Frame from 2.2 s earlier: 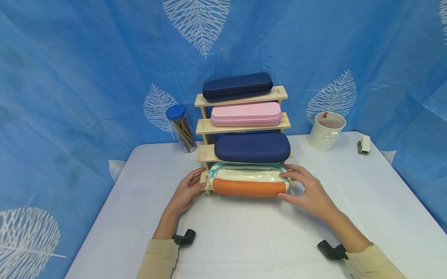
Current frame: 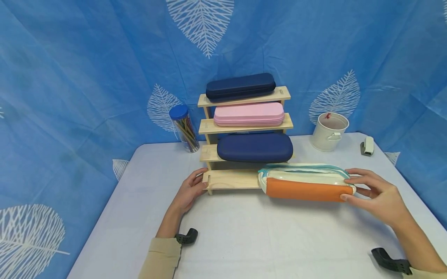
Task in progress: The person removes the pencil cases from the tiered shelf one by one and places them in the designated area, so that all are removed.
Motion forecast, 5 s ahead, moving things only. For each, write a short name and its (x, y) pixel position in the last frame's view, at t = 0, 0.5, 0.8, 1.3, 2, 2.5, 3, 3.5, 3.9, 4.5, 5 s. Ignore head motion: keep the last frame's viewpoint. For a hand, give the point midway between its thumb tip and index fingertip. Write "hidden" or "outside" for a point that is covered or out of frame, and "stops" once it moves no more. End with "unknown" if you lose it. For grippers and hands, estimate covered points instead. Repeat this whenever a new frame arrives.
orange and clear pencil case: (307, 183) (320, 183) (326, 182) (338, 179) (337, 169) (333, 167) stops
right hand: (347, 189) (361, 190) (370, 192) (382, 191) (375, 179) (368, 177) (365, 175) (359, 164) (345, 158) (329, 155) (313, 153)

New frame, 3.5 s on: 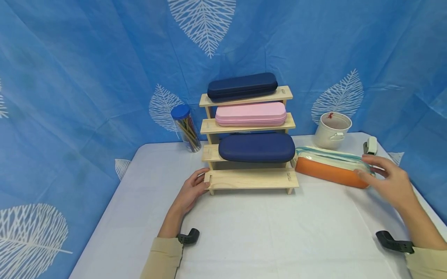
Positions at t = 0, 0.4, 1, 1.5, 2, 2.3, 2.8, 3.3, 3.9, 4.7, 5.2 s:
large navy blue pencil case: (257, 147) (257, 147) (257, 147) (257, 147) (257, 147) (257, 147) (257, 147) (257, 148) (257, 147) (265, 152) (273, 155)
right hand: (362, 164) (348, 159) (332, 155) (316, 153) (300, 152) (296, 150) (288, 149) (285, 151) (285, 151) (294, 155) (303, 161)

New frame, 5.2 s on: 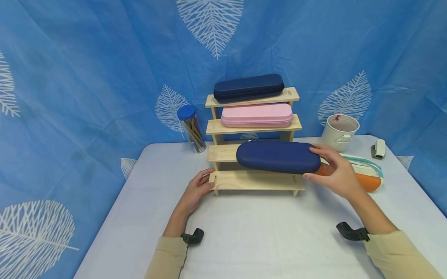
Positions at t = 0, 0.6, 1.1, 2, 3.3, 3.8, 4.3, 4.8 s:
large navy blue pencil case: (279, 157) (287, 160) (297, 162) (314, 168) (342, 176) (350, 178) (355, 179) (356, 182)
right hand: (310, 162) (320, 166) (331, 170) (351, 176) (385, 188) (394, 189) (397, 191) (399, 194)

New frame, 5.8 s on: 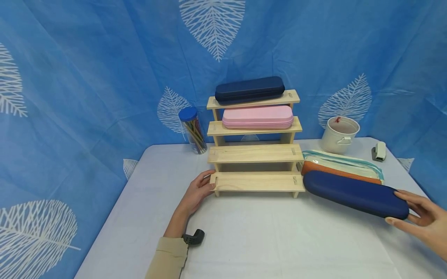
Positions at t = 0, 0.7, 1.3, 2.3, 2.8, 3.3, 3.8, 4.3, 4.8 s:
large navy blue pencil case: (355, 195) (354, 201) (349, 203) stops
right hand: (397, 202) (391, 207) (383, 213) (379, 182) (359, 175) (340, 171) (327, 165) (313, 158) (303, 151)

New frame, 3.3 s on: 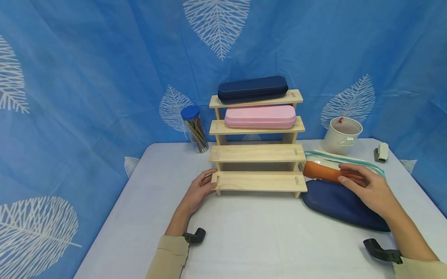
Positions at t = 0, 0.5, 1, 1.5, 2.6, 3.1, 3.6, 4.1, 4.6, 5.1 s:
left hand: (218, 176) (218, 177) (218, 177) (218, 176) (218, 177) (218, 176) (212, 170) (209, 152) (217, 135) (225, 121)
right hand: (342, 172) (330, 165) (316, 158) (306, 152) (298, 152) stops

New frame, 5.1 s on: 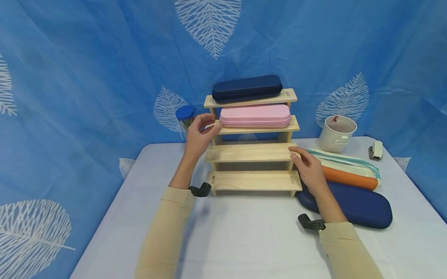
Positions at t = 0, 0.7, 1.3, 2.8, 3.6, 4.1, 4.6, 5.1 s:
pink pencil case: (255, 116) (255, 116) (257, 118) (247, 123) (236, 125) (227, 125) (220, 126) (211, 127)
left hand: (218, 120) (224, 114) (227, 119) (220, 122) (209, 126) (200, 128) (193, 130) (184, 133)

